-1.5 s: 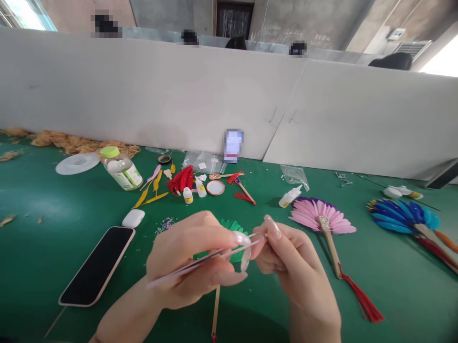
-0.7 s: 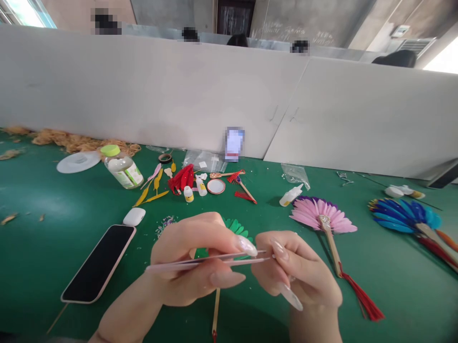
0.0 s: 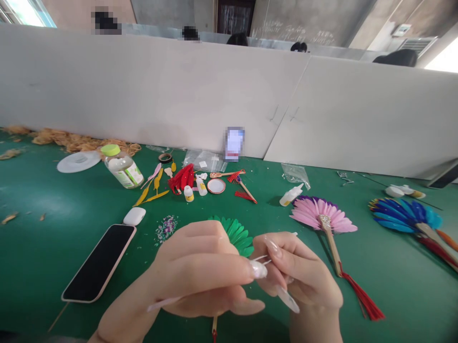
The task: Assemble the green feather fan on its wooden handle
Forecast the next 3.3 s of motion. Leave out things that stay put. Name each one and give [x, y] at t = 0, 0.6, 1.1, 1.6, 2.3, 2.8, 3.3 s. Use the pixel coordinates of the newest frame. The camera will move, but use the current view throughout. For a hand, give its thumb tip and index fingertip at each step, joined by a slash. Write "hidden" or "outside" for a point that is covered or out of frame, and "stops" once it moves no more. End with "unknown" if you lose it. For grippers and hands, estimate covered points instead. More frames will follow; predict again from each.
pink tweezers: [208, 284] [204, 281] [204, 280] [205, 259] [224, 226] [208, 278] [208, 276]
left hand: [254, 311]/[273, 283] [249, 301]/[256, 280] [251, 295]/[264, 283] [223, 257]/[241, 236] [222, 202]/[238, 185] [241, 290]/[264, 267] [236, 265]/[255, 260]
right hand: [266, 240]/[271, 286] [266, 242]/[278, 290] [264, 240]/[274, 288] [264, 242]/[262, 268] [269, 231]/[268, 268] stops

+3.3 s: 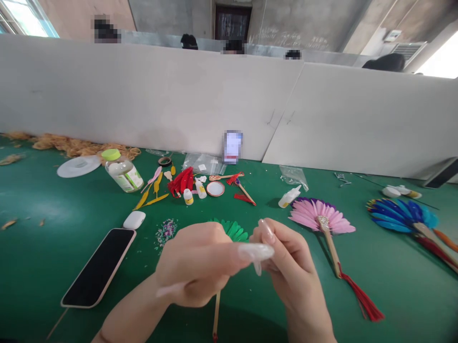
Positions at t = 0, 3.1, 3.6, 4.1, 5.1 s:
pink tweezers: [208, 271] [229, 236] [232, 236] [231, 232] [202, 239]
right hand: [264, 227]/[264, 263] [230, 232]/[235, 237] [233, 230]/[237, 237] [237, 228]/[239, 232] [232, 226]/[232, 238]

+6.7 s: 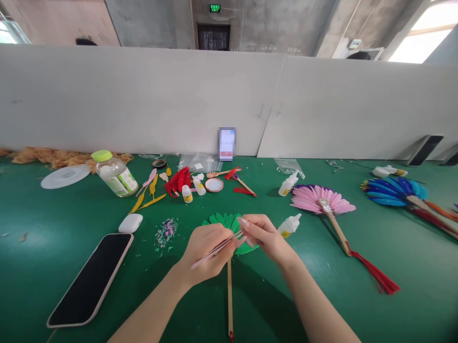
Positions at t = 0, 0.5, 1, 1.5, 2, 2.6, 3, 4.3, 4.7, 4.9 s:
pink tweezers: [217, 250] [206, 231] [188, 203] [173, 237] [164, 245] [176, 211] [198, 200] [162, 220] [162, 216] [171, 209]
left hand: [234, 242]/[233, 247] [233, 219]/[226, 238] [213, 192]/[207, 219] [217, 223]/[217, 232] [210, 224]/[210, 245] [212, 197]/[205, 230] [213, 191]/[204, 214] [206, 203]/[200, 235] [205, 200]/[196, 234] [205, 199]/[195, 231]
right hand: [240, 221]/[252, 238] [241, 207]/[250, 231] [237, 181]/[243, 217] [233, 190]/[242, 229] [230, 192]/[240, 232] [230, 188]/[234, 223] [232, 186]/[238, 225] [220, 189]/[226, 223] [222, 193]/[222, 223] [227, 201]/[228, 235]

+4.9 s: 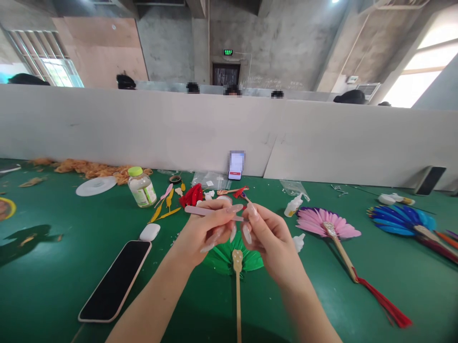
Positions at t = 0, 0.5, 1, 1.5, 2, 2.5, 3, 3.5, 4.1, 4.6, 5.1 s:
pink tweezers: [213, 213] [223, 212] [217, 210] [216, 210] [212, 213] [207, 230] [186, 209] [210, 235] [215, 242] stops
left hand: [235, 208]/[228, 229] [237, 208]/[227, 222] [234, 204]/[230, 217] [235, 202]/[226, 219] [235, 203]/[229, 224] [238, 227]/[234, 237] [219, 202]/[213, 217] [238, 234]/[229, 234] [238, 231]/[232, 236] [239, 226]/[233, 240] [241, 231]/[236, 240]
right hand: [250, 210]/[250, 234] [253, 207]/[253, 233] [250, 201]/[249, 226] [254, 203]/[251, 226] [258, 202]/[255, 226] [252, 201]/[252, 225] [253, 198]/[252, 222] [249, 204]/[252, 229] [248, 205]/[250, 228] [250, 207]/[255, 229] [255, 206]/[258, 230]

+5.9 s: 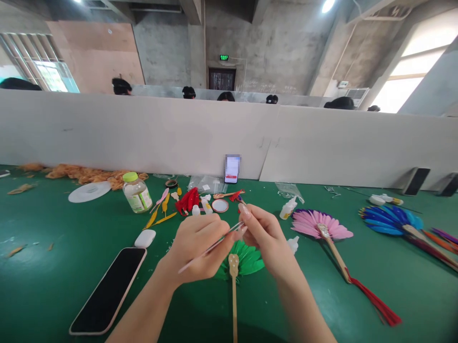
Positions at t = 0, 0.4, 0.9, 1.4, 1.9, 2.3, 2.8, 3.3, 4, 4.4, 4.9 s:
pink tweezers: [210, 248] [201, 242] [208, 245] [207, 246] [206, 243] [207, 241] [207, 242] [211, 241] [215, 244] [206, 241] [214, 258]
left hand: [231, 232]/[226, 244] [222, 237]/[214, 249] [223, 243]/[213, 253] [225, 243]/[217, 254] [223, 241]/[216, 254] [223, 239]/[217, 252] [223, 238]/[218, 252] [224, 238]/[216, 251] [224, 239]/[216, 254] [223, 237]/[218, 251] [227, 251]/[224, 258]
right hand: [242, 209]/[248, 232] [228, 227]/[231, 242] [224, 234]/[228, 247] [225, 234]/[229, 247] [225, 235]/[229, 248] [227, 234]/[232, 249] [228, 234]/[232, 249] [230, 235]/[235, 252] [230, 237]/[235, 252] [231, 235]/[235, 250] [231, 233]/[236, 247]

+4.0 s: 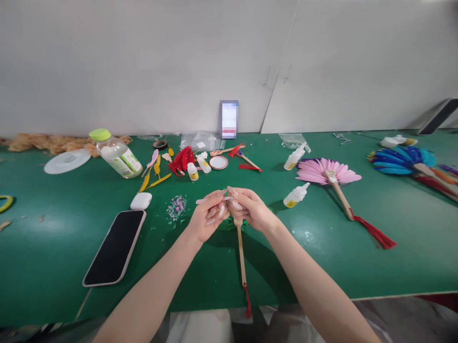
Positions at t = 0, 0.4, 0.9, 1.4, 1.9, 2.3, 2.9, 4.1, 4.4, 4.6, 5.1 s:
pink tweezers: [213, 199] [202, 198] [214, 214] [218, 217] [218, 218] [217, 219] [220, 217] [221, 218] [221, 218] stops
left hand: [224, 193]/[216, 209] [222, 190]/[217, 206] [228, 205]/[226, 212] [229, 205]/[224, 216] [228, 205]/[225, 215] [228, 206]/[224, 216] [229, 206]/[227, 213] [229, 205]/[224, 218] [229, 205]/[224, 219] stops

